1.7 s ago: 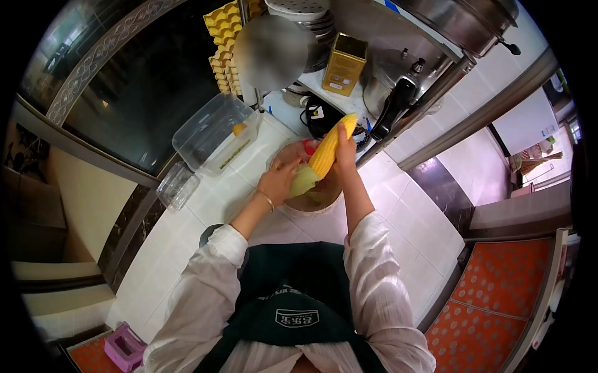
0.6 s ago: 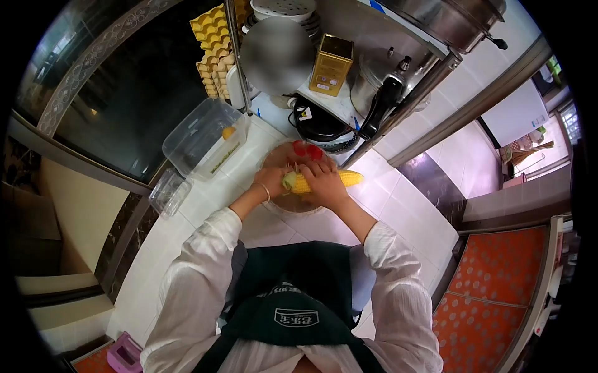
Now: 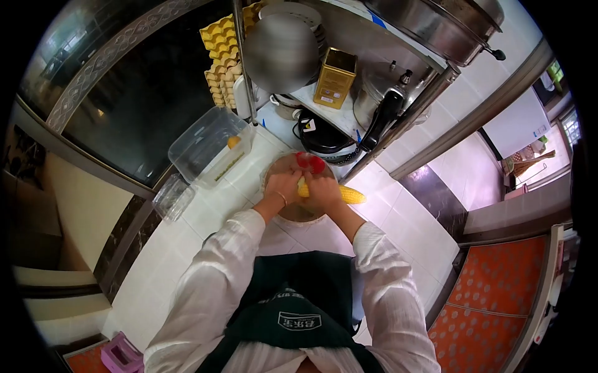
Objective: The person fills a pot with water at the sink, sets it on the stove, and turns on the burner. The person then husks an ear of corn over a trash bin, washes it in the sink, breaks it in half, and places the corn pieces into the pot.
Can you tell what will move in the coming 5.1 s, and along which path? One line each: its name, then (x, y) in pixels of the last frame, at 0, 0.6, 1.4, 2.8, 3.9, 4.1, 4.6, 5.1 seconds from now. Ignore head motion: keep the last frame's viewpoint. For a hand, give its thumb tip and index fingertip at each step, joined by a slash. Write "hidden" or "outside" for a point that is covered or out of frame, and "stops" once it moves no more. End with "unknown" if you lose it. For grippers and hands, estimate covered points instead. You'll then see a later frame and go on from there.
ear of yellow corn: (331, 193) (326, 200) (323, 187) (359, 183) (346, 192) (342, 190) (319, 193) (335, 194)
green corn husk: (298, 187) (301, 183) (306, 177) (287, 189) (306, 203) stops
left hand: (301, 192)/(300, 173) (292, 177)/(291, 179) (307, 183)/(306, 176) (307, 200)/(300, 182) (308, 190)/(310, 188) (308, 179)/(321, 194) (287, 159)/(291, 170) (307, 185)/(303, 191)
right hand: (301, 199)/(307, 172) (299, 195)/(309, 184) (318, 198)/(318, 177) (348, 183)/(358, 168) (368, 175)/(361, 176) (374, 183)/(361, 180) (331, 216)/(334, 205) (348, 213)/(324, 212)

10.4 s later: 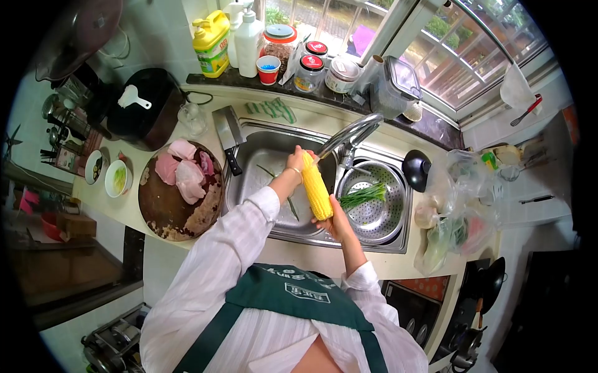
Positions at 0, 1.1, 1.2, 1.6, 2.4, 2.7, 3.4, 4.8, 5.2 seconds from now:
ear of yellow corn: (316, 187) (323, 182) (326, 183) (301, 150) (280, 146) (297, 162) (317, 185) (303, 149) (317, 169)
left hand: (297, 144)/(311, 151) (306, 143)/(328, 154) (308, 143)/(331, 154) (305, 144)/(305, 135) (276, 133)/(275, 128) (284, 137)/(300, 144) (308, 149)/(312, 157) (315, 153)/(304, 136) (325, 171)/(319, 154)
right hand: (328, 198)/(315, 201) (328, 201)/(325, 194) (328, 200)/(325, 192) (317, 156)/(307, 155) (308, 161)/(303, 164) (300, 168)/(294, 168) (318, 208)/(333, 197) (310, 152)/(302, 153) (355, 171)/(356, 172)

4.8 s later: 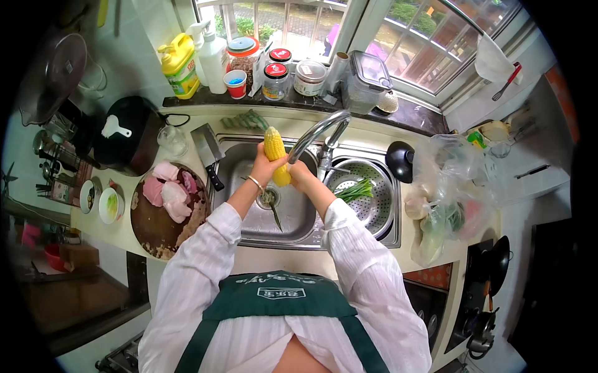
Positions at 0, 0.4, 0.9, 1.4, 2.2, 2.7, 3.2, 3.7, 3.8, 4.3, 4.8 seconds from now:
ear of yellow corn: (277, 157) (292, 175) (277, 175) (274, 194) (272, 205) hidden hidden hidden hidden hidden hidden
corn half with pointed tip: hidden hidden hidden hidden hidden (250, 219) (259, 197) (257, 201) (259, 199) (330, 203) (493, 301)
thick corn half: hidden hidden hidden hidden hidden hidden (286, 200) (297, 204) (299, 200) (350, 215) (481, 303)
left hand: (287, 159)/(275, 144) (301, 175)/(293, 159) (278, 170)/(280, 168) (267, 206)/(265, 175) (274, 215)/(266, 200) (267, 214)/(260, 215) (267, 182)/(266, 185) (270, 189)/(266, 192) (272, 187)/(268, 188) (330, 183)/(343, 188) (492, 294)/(487, 295)
right hand: (285, 159)/(278, 161) (334, 171)/(336, 172) (280, 200)/(288, 174) (283, 205)/(288, 187) (275, 209)/(277, 194) (281, 213)/(291, 200) (277, 192)/(285, 192) (286, 195)/(299, 198) (288, 192)/(301, 194) (356, 200)/(344, 196) (493, 292)/(487, 283)

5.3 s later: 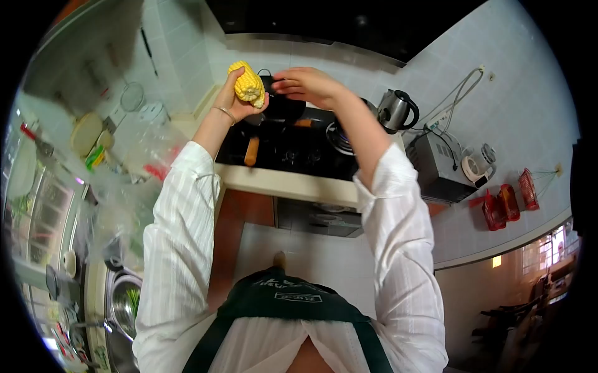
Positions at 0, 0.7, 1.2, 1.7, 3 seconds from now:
corn half with pointed tip: (241, 76) (287, 51) (348, 59) (371, 102) (363, 101)
thick corn half: (249, 90) (287, 64) (341, 68) (368, 111) (361, 109)
steel pot lid with black knob: (357, 111) (358, 110) (384, 94) (417, 116) (401, 103)
left hand: (244, 70)/(257, 75) (289, 55)/(290, 64) (350, 68)/(338, 60) (357, 120)/(372, 105) (345, 73)/(345, 70)
right hand: (282, 74)/(276, 80) (362, 104)/(367, 99) (392, 86)/(395, 85) (431, 109)/(432, 106) (412, 95)/(413, 91)

